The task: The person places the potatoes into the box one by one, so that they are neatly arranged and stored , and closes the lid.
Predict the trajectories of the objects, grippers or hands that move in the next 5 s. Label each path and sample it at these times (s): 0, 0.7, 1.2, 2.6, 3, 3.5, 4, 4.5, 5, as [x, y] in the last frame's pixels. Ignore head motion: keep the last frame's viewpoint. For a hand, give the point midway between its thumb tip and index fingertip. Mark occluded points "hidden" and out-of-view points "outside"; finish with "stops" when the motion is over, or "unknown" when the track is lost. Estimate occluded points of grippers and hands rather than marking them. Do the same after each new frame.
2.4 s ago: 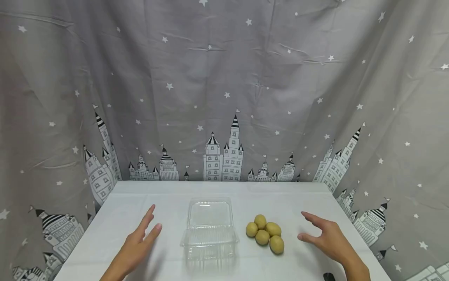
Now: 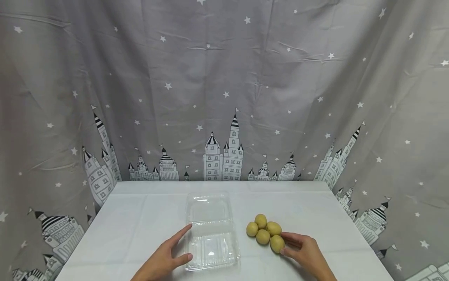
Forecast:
round yellow potato: [277, 244] [277, 243] [279, 241] [230, 235] [215, 241] [200, 251] [194, 258] stops
right hand: [271, 242] [270, 242] [272, 237] [224, 234] [207, 239] [192, 248] [186, 256] [187, 254] [188, 252]

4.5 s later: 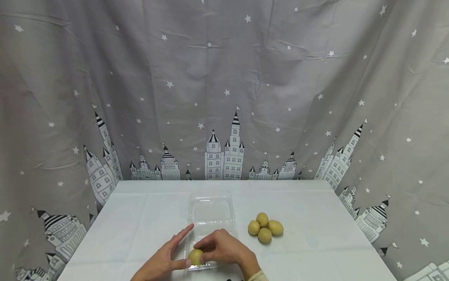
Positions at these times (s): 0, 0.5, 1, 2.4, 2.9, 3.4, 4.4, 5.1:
right hand: [188, 253] [190, 251] [195, 243] [253, 231] [267, 229] [278, 228] [282, 226] [275, 226]

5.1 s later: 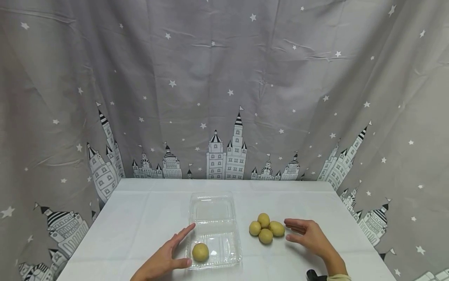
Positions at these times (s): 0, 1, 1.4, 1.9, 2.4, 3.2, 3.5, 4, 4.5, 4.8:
oval yellow potato: [277, 229] [277, 229] [280, 229] [288, 231] [282, 230] [248, 227] [233, 227] [221, 230] [211, 233] [209, 234]
right hand: [276, 228] [269, 227] [273, 227] [281, 229] [274, 227] [241, 225] [226, 225] [213, 228] [203, 230] [202, 231]

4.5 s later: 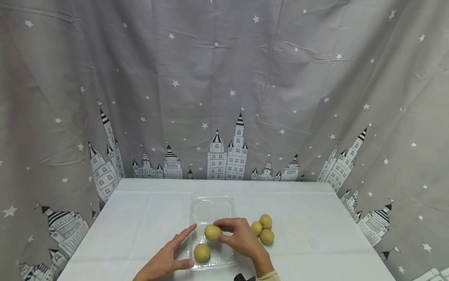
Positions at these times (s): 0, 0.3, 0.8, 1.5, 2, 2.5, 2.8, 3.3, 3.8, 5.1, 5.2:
oval yellow potato: [213, 233] [211, 233] [208, 237] [200, 242] stops
right hand: [205, 230] [204, 231] [200, 234] [192, 239] [193, 240] [195, 238] [199, 237] [206, 238] [223, 235] [271, 235] [272, 236]

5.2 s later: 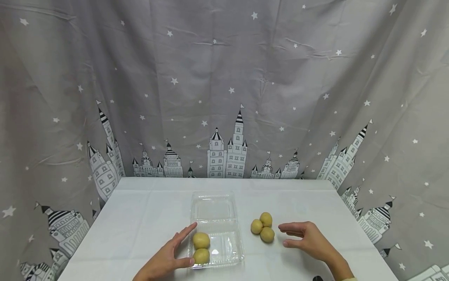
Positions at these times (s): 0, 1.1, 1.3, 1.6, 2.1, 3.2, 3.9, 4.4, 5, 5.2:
round yellow potato: [267, 235] [267, 235] [267, 235] [267, 235] [267, 235] [269, 235] [275, 236] [275, 233] [259, 235] [253, 236]
right hand: [272, 233] [266, 233] [265, 233] [264, 233] [262, 234] [262, 233] [268, 233] [268, 230] [253, 232] [246, 233]

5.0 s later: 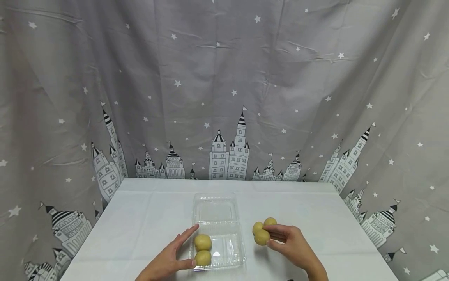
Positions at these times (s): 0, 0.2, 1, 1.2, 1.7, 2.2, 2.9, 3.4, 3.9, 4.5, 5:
round yellow potato: [262, 237] [255, 238] [223, 246] [221, 249] [220, 254] stops
right hand: [255, 234] [248, 235] [217, 243] [215, 246] [213, 251] [210, 255] [208, 252] [212, 245] [222, 243] [245, 237] [269, 236]

